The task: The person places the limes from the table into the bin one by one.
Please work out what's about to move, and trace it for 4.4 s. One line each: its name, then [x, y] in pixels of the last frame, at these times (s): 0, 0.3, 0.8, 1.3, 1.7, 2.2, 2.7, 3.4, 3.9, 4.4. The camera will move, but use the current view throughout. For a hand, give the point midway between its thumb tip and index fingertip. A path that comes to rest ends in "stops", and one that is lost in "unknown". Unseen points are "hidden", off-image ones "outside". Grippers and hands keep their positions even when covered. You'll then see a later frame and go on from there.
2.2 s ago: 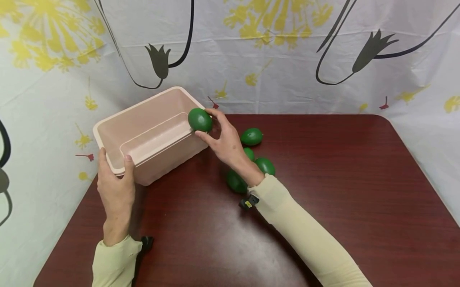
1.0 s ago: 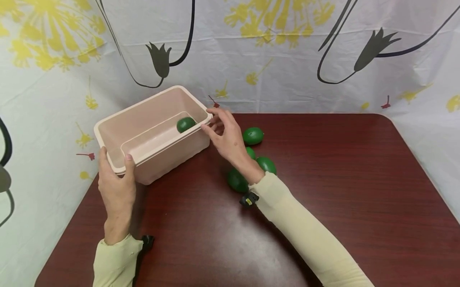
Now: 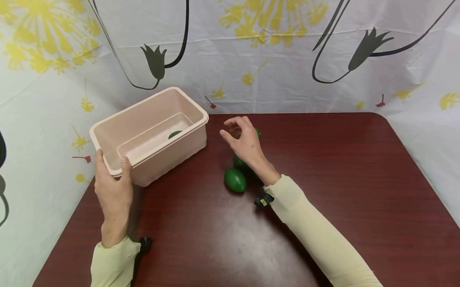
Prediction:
green lime: [257, 134] [257, 134] [257, 134] [249, 136] stops
right hand: [227, 128] [235, 129] [243, 131] [248, 134] [251, 135] stops

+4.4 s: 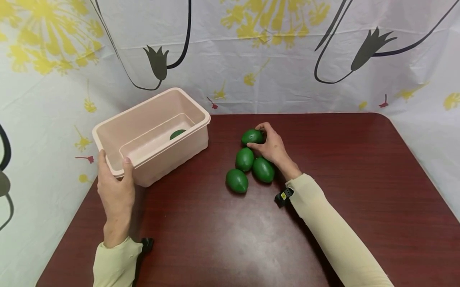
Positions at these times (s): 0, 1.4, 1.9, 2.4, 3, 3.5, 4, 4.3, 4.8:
green lime: [252, 138] [249, 133] [244, 131] [240, 132] [234, 134] [230, 134] [224, 133] [220, 135] [214, 135]
right hand: [256, 137] [252, 131] [247, 130] [243, 131] [237, 133] [232, 133] [227, 133] [223, 135] [217, 136]

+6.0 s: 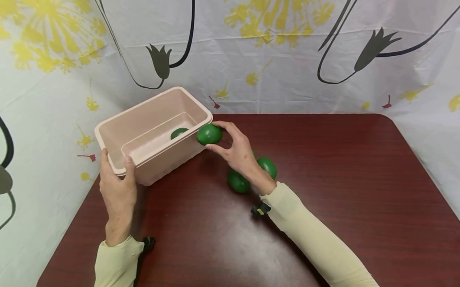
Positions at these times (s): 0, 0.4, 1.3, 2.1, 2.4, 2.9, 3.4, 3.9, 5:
green lime: [209, 135] [209, 136] [203, 134] [200, 132] [199, 128] [194, 123] [192, 121] [189, 120] hidden
right hand: [213, 135] [212, 137] [207, 135] [204, 132] [203, 129] [198, 123] [197, 120] [194, 118] [218, 127]

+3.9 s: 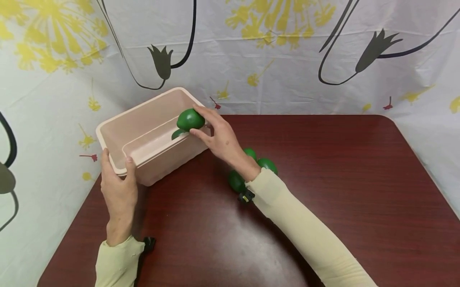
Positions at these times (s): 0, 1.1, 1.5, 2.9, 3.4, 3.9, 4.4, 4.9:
right hand: [196, 118] [220, 127] [227, 132] [243, 146] [246, 154] [246, 158] [247, 156] [249, 155]

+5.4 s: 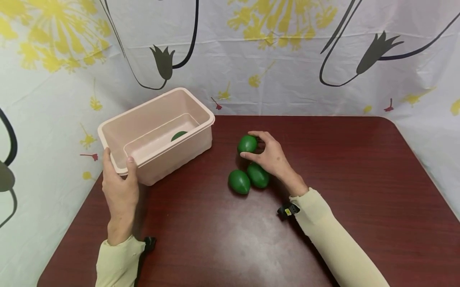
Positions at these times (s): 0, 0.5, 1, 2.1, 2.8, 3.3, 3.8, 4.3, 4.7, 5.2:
green lime: [248, 146] [247, 141] [241, 138] [231, 134] [225, 133] [221, 133] [217, 133] [212, 133] [208, 131] [205, 132]
right hand: [249, 143] [249, 139] [244, 136] [234, 134] [228, 133] [224, 133] [221, 132] [216, 132] [212, 131] [211, 132]

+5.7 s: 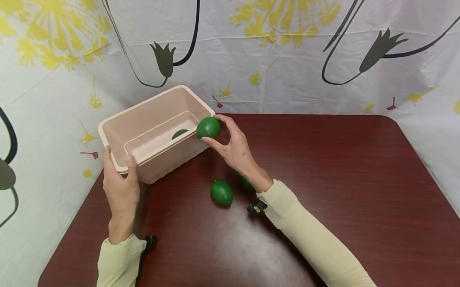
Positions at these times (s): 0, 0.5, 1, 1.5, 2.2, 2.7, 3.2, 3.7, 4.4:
green lime: [208, 129] [206, 127] [201, 123] [198, 119] [186, 124] stops
right hand: [212, 128] [210, 126] [206, 122] [204, 118] [205, 116] [210, 125] [218, 134] [227, 150] [234, 163]

